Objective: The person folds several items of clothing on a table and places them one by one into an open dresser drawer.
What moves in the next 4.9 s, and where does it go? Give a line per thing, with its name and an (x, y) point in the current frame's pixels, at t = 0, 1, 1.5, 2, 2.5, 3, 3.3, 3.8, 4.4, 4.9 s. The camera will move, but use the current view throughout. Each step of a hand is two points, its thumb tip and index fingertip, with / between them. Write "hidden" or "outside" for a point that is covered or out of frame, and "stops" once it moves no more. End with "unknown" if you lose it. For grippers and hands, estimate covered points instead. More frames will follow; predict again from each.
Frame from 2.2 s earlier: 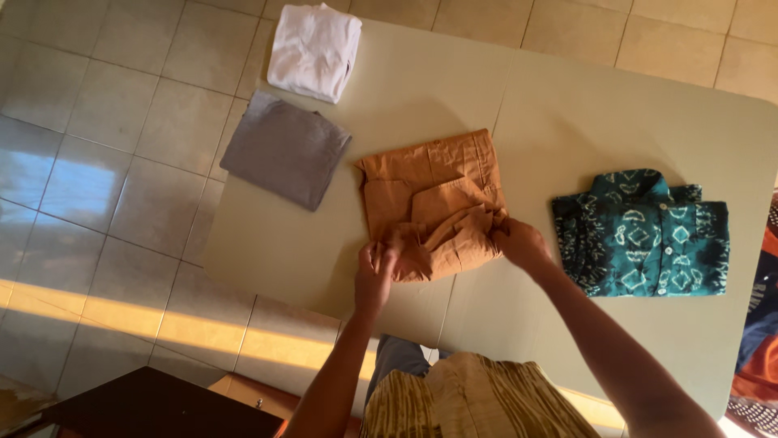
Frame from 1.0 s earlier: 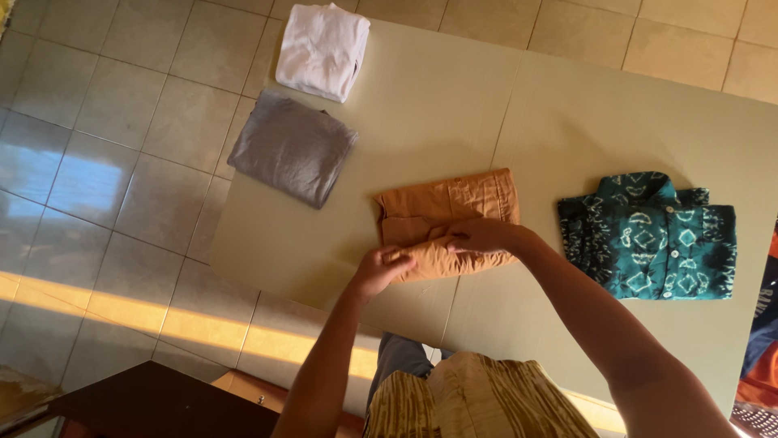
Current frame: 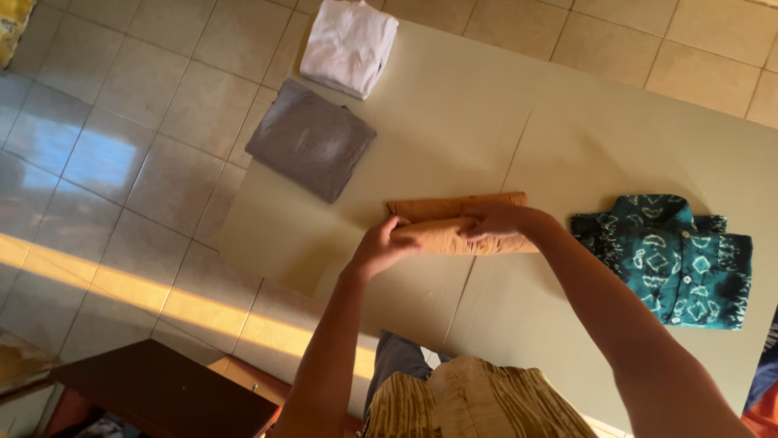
orange-brown garment: (462, 227) (427, 288) outside outside outside (179, 414) (173, 417) outside (169, 428) outside
left hand: (422, 247)/(407, 223) (384, 282)/(382, 284) outside outside outside (244, 411)/(246, 410) (233, 416)/(236, 413) (209, 418)/(196, 429) (229, 416)/(223, 416) (220, 413)/(213, 417)
right hand: (461, 239)/(459, 218) (477, 238)/(478, 248) (285, 380)/(283, 353) (173, 417)/(173, 417) (151, 401)/(156, 418) (195, 381)/(204, 391) (192, 385)/(200, 393) (188, 396)/(191, 405) (179, 390)/(173, 396) (164, 413)/outside

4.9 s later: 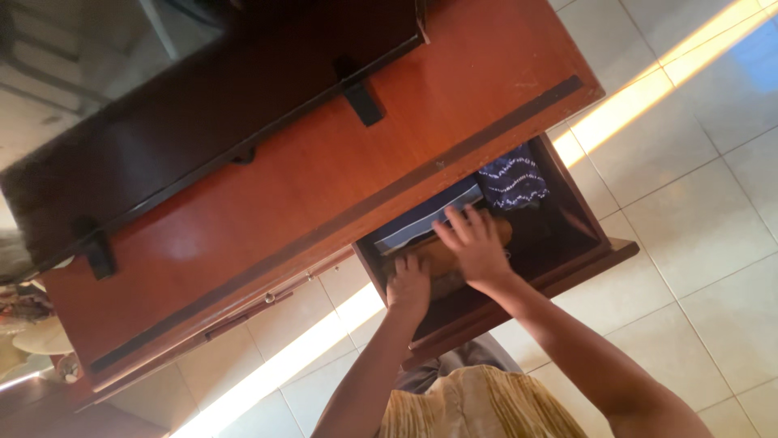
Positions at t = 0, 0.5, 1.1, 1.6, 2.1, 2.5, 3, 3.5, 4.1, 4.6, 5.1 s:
orange-brown garment: (442, 252) (458, 239) (495, 286) stops
left hand: (422, 280)/(425, 260) (420, 266)/(420, 244) (558, 332)/(565, 319) outside outside outside outside outside outside outside outside
right hand: (463, 246)/(445, 221) (454, 270)/(439, 232) outside outside outside outside outside outside outside outside outside

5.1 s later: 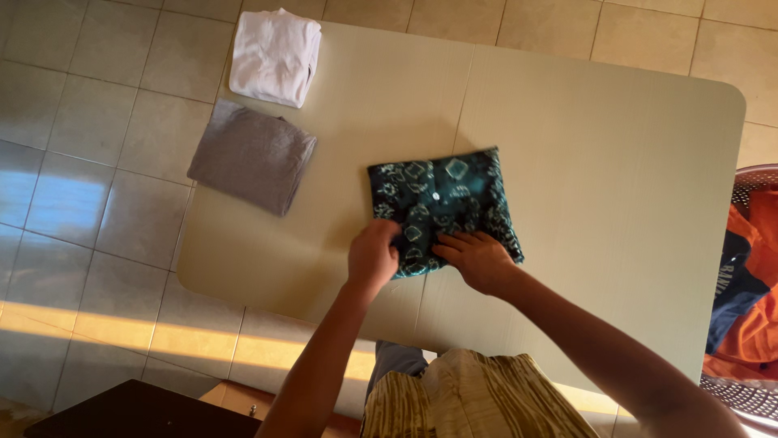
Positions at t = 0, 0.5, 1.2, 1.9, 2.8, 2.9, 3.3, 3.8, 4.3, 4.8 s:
teal patterned shirt: (444, 209) (440, 218) (436, 237) (410, 285) outside outside outside outside outside outside
left hand: (398, 250)/(392, 235) (396, 240)/(392, 248) (399, 252)/(390, 243) (378, 287)/(372, 283) outside outside outside outside outside (202, 437)/outside
right hand: (454, 257)/(435, 244) (447, 231)/(451, 221) (448, 250)/(441, 226) (448, 244)/(459, 245) outside outside (193, 430)/(186, 434) (212, 421)/(204, 425) (181, 419)/(186, 417) (199, 427)/outside

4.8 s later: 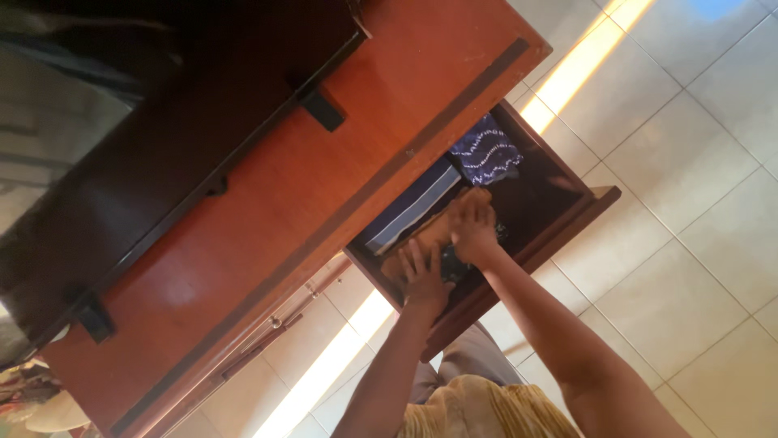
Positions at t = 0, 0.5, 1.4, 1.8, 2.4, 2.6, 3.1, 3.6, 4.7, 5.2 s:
teal patterned shirt: (455, 262) (458, 266) (503, 252) hidden hidden hidden hidden hidden hidden hidden
left hand: (455, 286)/(436, 240) (456, 290)/(435, 245) (550, 303)/(556, 291) outside outside outside outside outside outside outside
right hand: (461, 243)/(459, 200) (468, 264)/(475, 205) outside outside outside outside outside outside outside outside

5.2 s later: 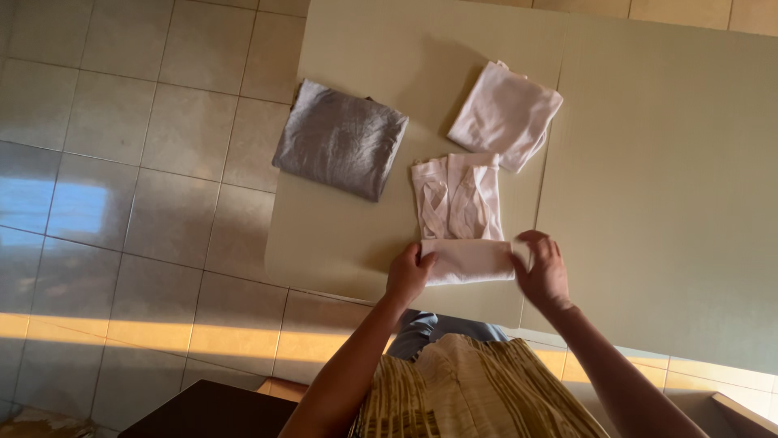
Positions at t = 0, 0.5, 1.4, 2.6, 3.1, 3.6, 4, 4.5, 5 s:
white garment: (462, 225) (459, 245) (454, 246) (457, 247) (454, 251) (449, 225) (449, 222) (435, 241) (256, 391)
left hand: (436, 255)/(427, 254) (438, 277)/(425, 258) (420, 264)/(417, 257) (422, 262)/(423, 259) (406, 273)/(414, 249) (408, 239)/(416, 234) (421, 230)/(415, 244) (407, 244)/(407, 253) (235, 420)/(244, 397)
right hand: (505, 258)/(513, 243) (481, 305)/(465, 269) (486, 267)/(487, 259) (490, 249)/(488, 242) (503, 264)/(478, 258) (484, 232)/(480, 228) (481, 211)/(486, 210) (454, 224)/(458, 221) (260, 357)/(266, 346)

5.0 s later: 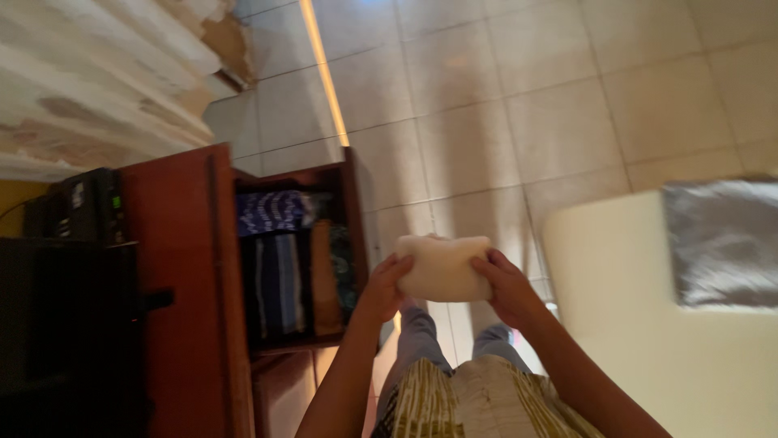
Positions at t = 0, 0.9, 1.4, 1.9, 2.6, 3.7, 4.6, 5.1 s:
white garment: (444, 268) (348, 203) (341, 198) (341, 193) (354, 201) (350, 192) hidden hidden
white garment: hidden hidden hidden hidden hidden hidden outside (740, 428)
left hand: (410, 259)/(422, 251) (337, 216)/(341, 210) (347, 209)/(352, 205) (348, 204)/(361, 200) (332, 209)/(336, 209) (316, 221)/(326, 220) (626, 337)/(625, 332) (701, 375)/(730, 346)
right hand: (478, 260)/(472, 251) (355, 198)/(359, 185) (333, 203)/(350, 178) (328, 207)/(323, 194) (347, 214)/(351, 199) (340, 213)/(338, 198) (732, 395)/(764, 385) (749, 436)/outside

